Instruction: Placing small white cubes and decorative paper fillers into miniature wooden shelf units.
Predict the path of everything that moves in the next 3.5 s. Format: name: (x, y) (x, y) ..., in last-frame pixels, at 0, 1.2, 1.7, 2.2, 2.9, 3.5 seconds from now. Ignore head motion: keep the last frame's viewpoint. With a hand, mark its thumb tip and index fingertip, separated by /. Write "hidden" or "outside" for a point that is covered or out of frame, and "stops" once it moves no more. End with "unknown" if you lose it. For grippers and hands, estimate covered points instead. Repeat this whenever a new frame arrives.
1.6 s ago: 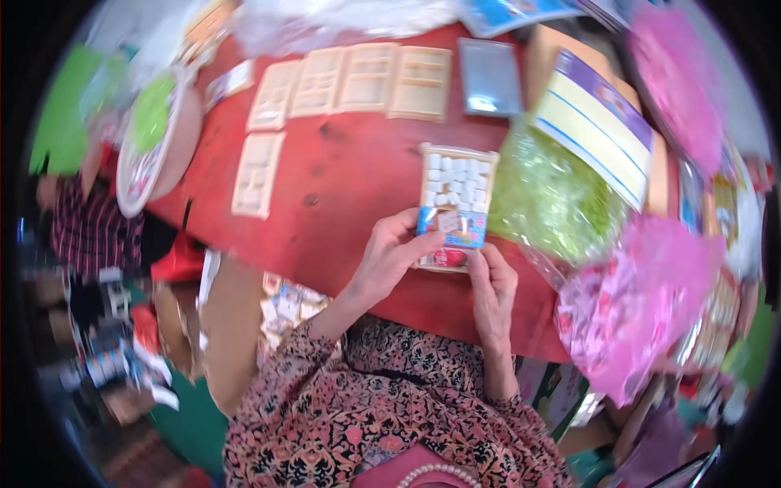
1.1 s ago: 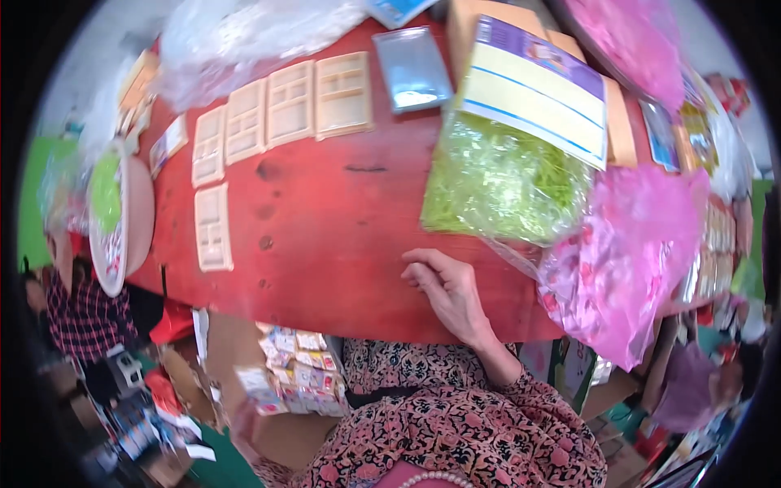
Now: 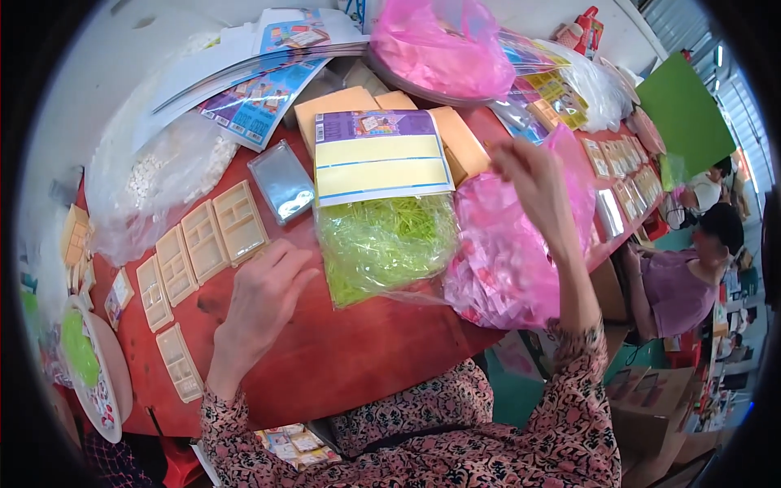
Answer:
stack of beige compartment trays: (464, 140) (471, 136) (473, 136) (474, 133) (480, 133) (506, 124)
left hand: (307, 276)/(305, 260) (477, 182)/(474, 159) (483, 190)/(476, 154) (476, 181)/(481, 157) stops
right hand: (502, 155)/(495, 152) (478, 144)/(478, 151) (481, 150)/(480, 156) (484, 152)/(489, 160) (495, 142)/(488, 124) (536, 126)/(522, 107)

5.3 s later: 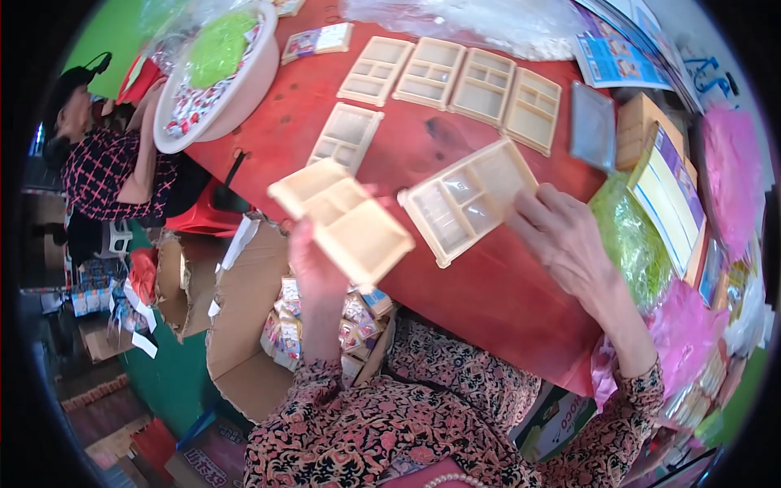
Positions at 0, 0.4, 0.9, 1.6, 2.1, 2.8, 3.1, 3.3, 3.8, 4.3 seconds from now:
stack of beige compartment trays: (342, 223) (293, 229) (313, 205) (361, 215) (419, 223) (322, 227) (349, 224) (363, 218) (368, 219) (433, 228)
beige compartment tray: (469, 200) (411, 178) (404, 167) (404, 150) stops
beige compartment tray: hidden hidden hidden hidden hidden (466, 194) (463, 190) (473, 197) (459, 174) (463, 167)
left hand: (304, 220)/(342, 178) (264, 225)/(288, 191) (289, 195)/(314, 176) (340, 205)/(361, 177) (423, 224)/(418, 180) (289, 219)/(324, 190) (318, 207)/(351, 184) (339, 200)/(367, 180) (341, 201)/(370, 181) (437, 229)/(431, 186)
right hand: (528, 235)/(519, 219) (431, 199)/(418, 176) (410, 188)/(401, 168) (390, 225)/(387, 211) (436, 238)/(449, 248) (509, 220)/(496, 205) (472, 219)/(468, 191) (473, 216)/(472, 196) (468, 198)/(453, 177) (443, 252)/(444, 238)

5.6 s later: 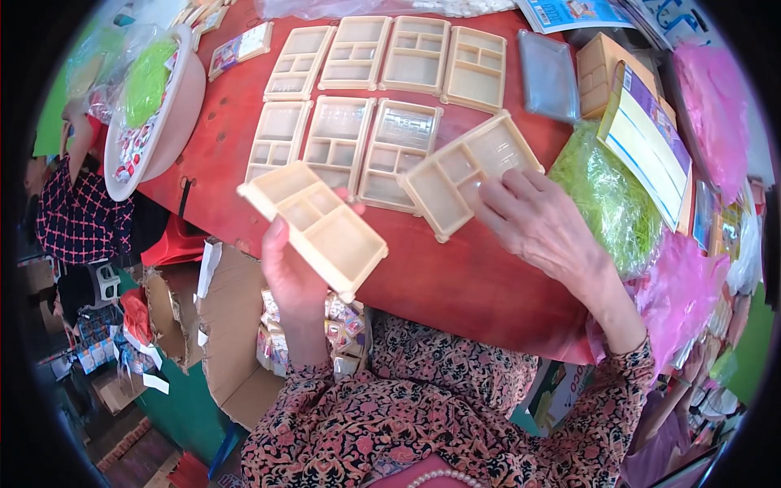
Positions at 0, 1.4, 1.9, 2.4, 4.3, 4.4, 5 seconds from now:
stack of beige compartment trays: (314, 228) (381, 228) (417, 208) (725, 228) (634, 63) stops
left hand: (272, 218)/(310, 174) (344, 214)/(387, 176) (420, 233)/(391, 167) (526, 264)/(523, 222) (482, 255)/(485, 229) (486, 258)/(490, 233) (544, 284)/(558, 238)
right hand: (506, 223)/(496, 204) (490, 199)/(477, 176) (474, 301)/(488, 273) (712, 238)/(710, 253) (647, 226)/(648, 217) (647, 228)/(648, 220) (629, 228)/(630, 209)

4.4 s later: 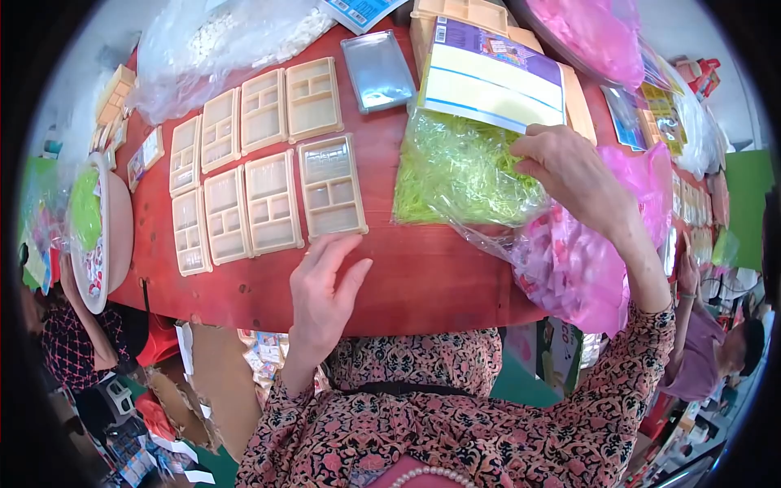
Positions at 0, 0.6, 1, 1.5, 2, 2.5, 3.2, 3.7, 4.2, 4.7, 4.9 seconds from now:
bunch of green paper shreds: hidden hidden hidden hidden hidden hidden (547, 153) (528, 159) (542, 156) (388, 241) (378, 234)
left hand: (361, 263)/(354, 240) (447, 262)/(435, 214) (437, 254)/(437, 212) (431, 262)/(436, 214) (432, 267)/(434, 216) (433, 265)/(435, 214) (398, 329)/(400, 274) unknown
right hand: (527, 161)/(525, 152) (516, 169)/(507, 150) (505, 175)/(509, 158) (487, 178)/(484, 161) (506, 156)/(506, 155) (491, 154)/(496, 154) (548, 143)/(554, 156) (534, 150)/(540, 160) (543, 152)/(545, 159) (394, 232)/(395, 222) (396, 211)/(388, 207)

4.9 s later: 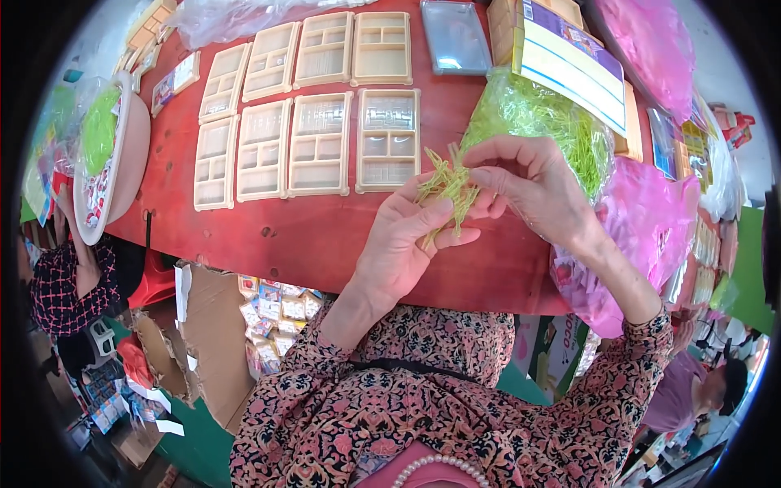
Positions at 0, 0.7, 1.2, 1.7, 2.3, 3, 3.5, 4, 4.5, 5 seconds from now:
beige compartment tray: (382, 48) (382, 48) (382, 48) (382, 48) (382, 48) (382, 48) (382, 48) (383, 50) (381, 49) (363, 31)
bunch of green paper shreds: (448, 193) (425, 212) (363, 235) (355, 234) (366, 221) (368, 215) (353, 220) (354, 221) (341, 222) (320, 224)
left hand: (445, 194)/(458, 170) (416, 213)/(425, 202) (346, 232)/(361, 218) (342, 229)/(359, 218) (357, 216)/(372, 203) (363, 213)/(375, 196) (350, 217)/(362, 202) (348, 218)/(359, 204) (337, 217)/(348, 201) (317, 224)/(326, 206)
right hand: (474, 173)/(463, 168) (471, 164)/(459, 164) (463, 185)/(466, 181) (445, 179)/(436, 165) (395, 181)/(400, 187) (427, 134)/(424, 141) (399, 56)/(394, 49) (388, 38)/(375, 36) (384, 19)/(380, 14) (336, 77)/(335, 77)

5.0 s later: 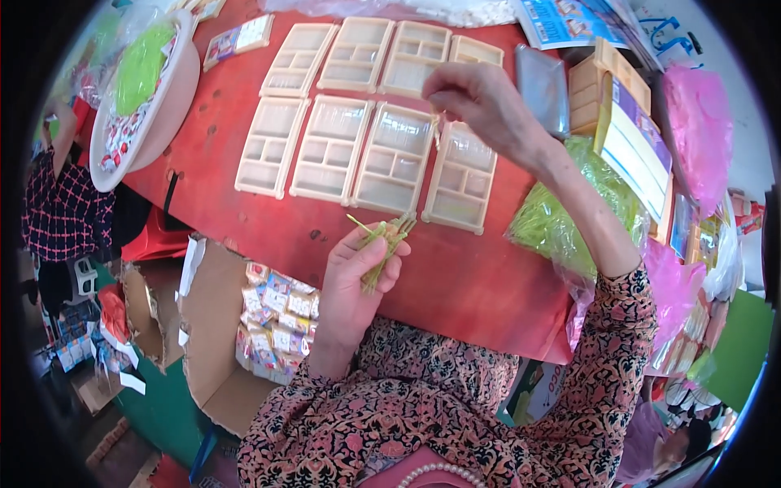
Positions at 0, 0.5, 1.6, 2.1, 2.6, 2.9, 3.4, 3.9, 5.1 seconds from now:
beige compartment tray: (475, 63) (475, 63) (481, 73) (502, 70) (496, 57) (476, 54) (478, 55) (490, 81) (491, 97)
beige compartment tray: (415, 59) (415, 59) (415, 59) (415, 59) (415, 59) (415, 59) (415, 59) (415, 59) (430, 73)
bunch of green paper shreds: (382, 244) (334, 245) (356, 238) (352, 227) (365, 223) (352, 221) (364, 222) (370, 226) hidden
left hand: (380, 243)/(391, 227) (325, 241)/(336, 229) (348, 233)/(360, 220) (350, 221)/(362, 205) (366, 216)/(377, 203) (348, 216)/(359, 203) (362, 215)/(372, 206) (366, 221)/(377, 210) unknown
right hand: (435, 100)/(432, 99) (403, 172)/(395, 166) (500, 107)/(497, 103) (514, 43)/(518, 62) (486, 32)/(490, 43) (494, 68)/(501, 64) (479, 67)/(491, 70) (470, 70)/(486, 74) (458, 35)/(456, 30)

